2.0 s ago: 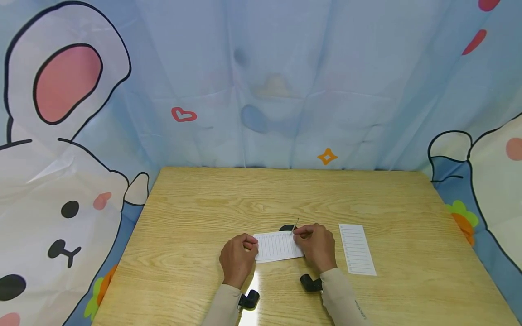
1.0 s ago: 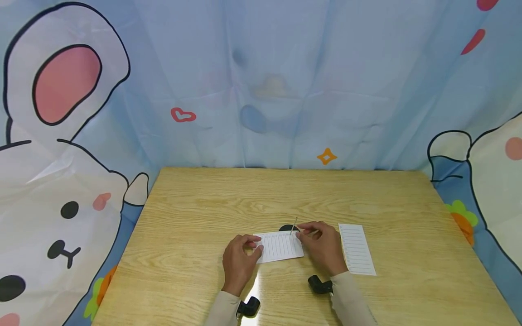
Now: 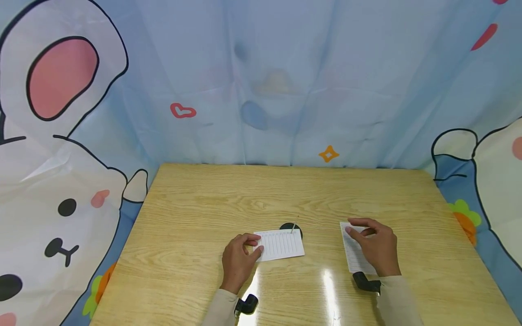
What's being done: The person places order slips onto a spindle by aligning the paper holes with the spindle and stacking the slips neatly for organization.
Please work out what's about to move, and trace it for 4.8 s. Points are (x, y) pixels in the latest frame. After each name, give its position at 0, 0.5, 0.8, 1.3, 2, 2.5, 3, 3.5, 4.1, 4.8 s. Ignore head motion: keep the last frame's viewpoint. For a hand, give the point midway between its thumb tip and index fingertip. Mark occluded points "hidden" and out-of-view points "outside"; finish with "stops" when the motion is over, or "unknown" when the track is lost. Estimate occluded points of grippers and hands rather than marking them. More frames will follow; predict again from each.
white lined order slip: (357, 247) (357, 247) (357, 247) (356, 247) (356, 247) (350, 252) (343, 255) (334, 256) (328, 253) (323, 248)
left hand: (276, 241) (276, 241) (276, 241) (276, 241) (276, 241) (279, 242) (299, 249) (310, 253) (319, 256) (318, 253)
right hand: (359, 222) (366, 223) (366, 223) (365, 224) (365, 225) (362, 227) (361, 231) (359, 234) (356, 237) (354, 239)

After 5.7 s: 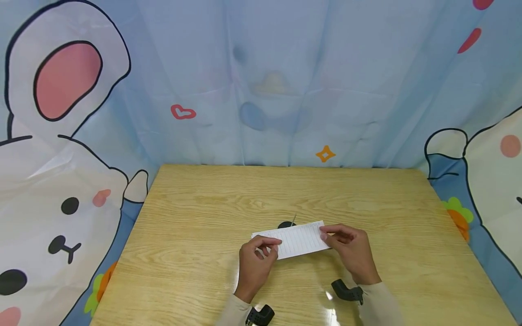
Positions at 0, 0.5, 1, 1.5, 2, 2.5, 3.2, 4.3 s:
white lined order slip: (301, 239) (289, 233) (282, 227) (281, 229) (281, 231) (280, 234) (278, 238) (276, 244)
left hand: (293, 242) (281, 236) (274, 230) (273, 231) (273, 233) (273, 235) (272, 239) (272, 245)
right hand: (334, 229) (323, 219) (314, 210) (311, 211) (311, 214) (310, 218) (308, 223) (305, 229)

